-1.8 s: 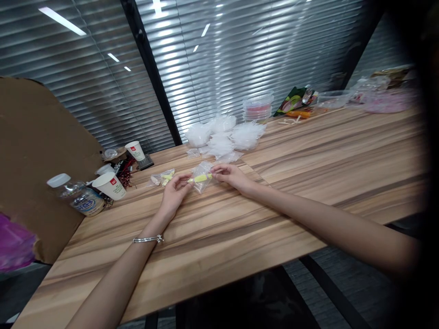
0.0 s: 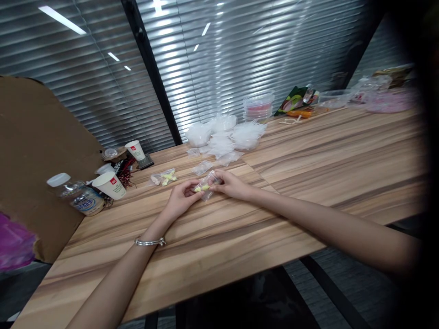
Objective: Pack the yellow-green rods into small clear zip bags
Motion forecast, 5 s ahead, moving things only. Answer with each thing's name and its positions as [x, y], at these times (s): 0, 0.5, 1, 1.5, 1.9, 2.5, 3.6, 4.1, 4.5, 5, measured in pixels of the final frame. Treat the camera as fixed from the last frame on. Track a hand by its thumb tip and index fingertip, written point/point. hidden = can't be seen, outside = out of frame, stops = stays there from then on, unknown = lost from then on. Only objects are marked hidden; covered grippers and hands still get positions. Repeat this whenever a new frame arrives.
left hand: [204, 193]/[202, 183] [205, 195]/[204, 187] [203, 191]/[203, 186] [202, 186]/[202, 178] [204, 191]/[207, 183] [201, 193]/[205, 189] [202, 193]/[203, 194] [197, 195]/[199, 195] stops

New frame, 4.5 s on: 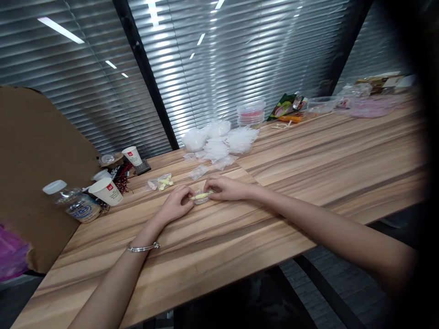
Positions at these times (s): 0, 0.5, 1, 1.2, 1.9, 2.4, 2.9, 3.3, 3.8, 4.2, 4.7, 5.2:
left hand: [192, 200]/[196, 198] [192, 200]/[197, 196] [191, 191]/[190, 197] [192, 194]/[193, 192] [203, 202]/[205, 199] [202, 201]/[204, 200] [200, 201]/[202, 201] [200, 200]/[203, 197] [197, 196]/[200, 191] [204, 201]/[204, 196] [200, 202]/[203, 186] [206, 213]/[209, 188]
right hand: [212, 196]/[207, 192] [213, 194]/[210, 193] [210, 183]/[205, 178] [210, 185]/[206, 184] [207, 201]/[204, 198] [206, 199]/[204, 198] [208, 199]/[205, 198] [207, 196]/[205, 196] [207, 190]/[205, 190] [207, 201]/[205, 197] [210, 202]/[199, 189] [211, 199]/[204, 184]

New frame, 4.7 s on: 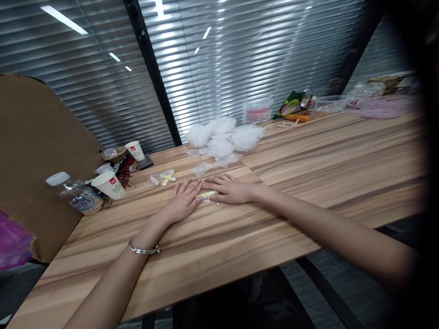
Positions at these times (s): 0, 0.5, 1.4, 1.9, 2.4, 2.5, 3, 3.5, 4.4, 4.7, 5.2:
small clear zip bag with yellow-green rod: [209, 196] [211, 193] [200, 185] [198, 187] [192, 187] [189, 187] [184, 189] [193, 190] [194, 203] hidden hidden
pale cream rod: hidden hidden hidden [347, 172] [320, 170] [317, 170] [304, 169] [207, 169] [200, 187] [201, 191] [206, 190]
left hand: [202, 199]/[206, 183] [209, 210]/[212, 185] [192, 184]/[192, 193] [195, 186]/[197, 190] [197, 188]/[197, 184] [195, 185]/[195, 182] [194, 184]/[191, 177] [198, 186]/[201, 180] [194, 189]/[196, 183] [205, 194]/[207, 188] [207, 197]/[212, 192]
right hand: [213, 199]/[202, 186] [214, 197]/[207, 181] [213, 180]/[208, 174] [208, 184]/[209, 182] [266, 168]/[251, 155] [296, 170]/[280, 156] [317, 170]/[310, 169] [220, 165]/[217, 163] [217, 177]/[213, 173] [215, 182]/[211, 177] [217, 181]/[211, 179]

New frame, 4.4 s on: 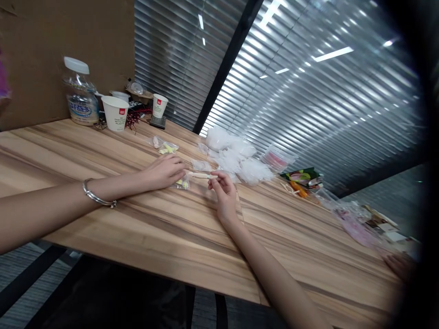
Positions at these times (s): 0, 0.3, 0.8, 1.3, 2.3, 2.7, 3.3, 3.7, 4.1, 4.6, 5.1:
small clear zip bag with yellow-green rod: [182, 184] hidden hidden hidden [194, 191] stops
pale cream rod: [201, 175] [200, 178] [205, 181] [205, 181] [204, 182] [202, 181] [202, 183] [200, 184] [199, 184] [200, 182] [205, 186]
left hand: [187, 173]/[190, 170] [194, 184]/[198, 181] [194, 188]/[199, 187] [194, 189]/[195, 191] [194, 189]/[207, 184] [193, 186]/[202, 181] [195, 186]/[205, 181] [197, 183]/[201, 183] [197, 184]/[200, 184] [199, 186]/[203, 181] [200, 189]/[202, 189]
right hand: [215, 179]/[213, 174] [210, 181]/[209, 175] [214, 182]/[209, 176] [210, 184]/[208, 179] [208, 182]/[208, 190] [207, 182]/[206, 184] [206, 185]/[205, 187] [205, 187]/[203, 188] [204, 185]/[203, 187] [200, 189]/[204, 179] [201, 187]/[202, 183]

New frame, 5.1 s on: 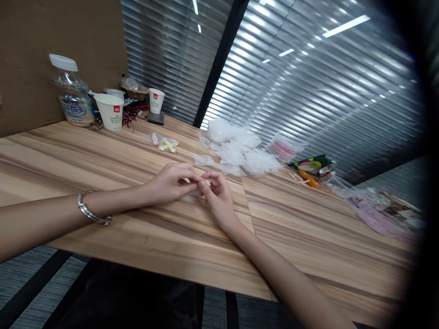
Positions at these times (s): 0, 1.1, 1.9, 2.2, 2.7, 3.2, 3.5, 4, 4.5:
small clear zip bag with yellow-green rod: [192, 195] [192, 195] [192, 195] [192, 195] hidden hidden hidden [186, 180] [189, 177]
pale cream rod: [205, 183] [198, 182] [199, 178] [201, 177] [200, 176] [198, 176] [198, 176] [204, 177] [204, 176]
left hand: [201, 186]/[204, 185] [201, 179]/[204, 174] [200, 182]/[199, 176] [203, 187]/[201, 176] [199, 179]/[199, 173] [199, 181]/[204, 169] [198, 180]/[201, 167] [191, 189]/[196, 163] [193, 187]/[200, 162]
right hand: [202, 183]/[204, 179] [205, 179]/[206, 181] [194, 190]/[200, 181] [199, 187]/[203, 178] [200, 185]/[203, 177] [200, 185]/[201, 177] [201, 183]/[200, 176] [213, 178]/[213, 173] [212, 178]/[213, 173]

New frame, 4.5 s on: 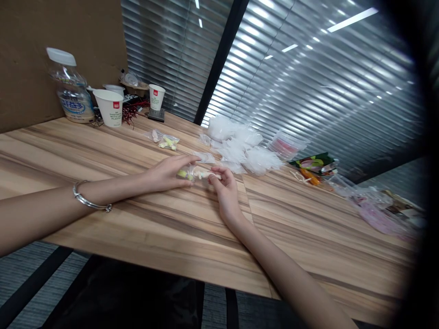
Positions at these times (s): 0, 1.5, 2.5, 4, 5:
small clear zip bag with yellow-green rod: [190, 174] [190, 177] [190, 176] [189, 189] [200, 171]
left hand: [194, 184]/[201, 159] [197, 190]/[205, 162] [197, 189]/[204, 160] [194, 202]/[212, 174] [196, 168]/[196, 157]
right hand: [213, 175]/[213, 170] [208, 178]/[211, 177] [209, 179]/[204, 170] [200, 187]/[195, 187] [217, 174]/[218, 171]

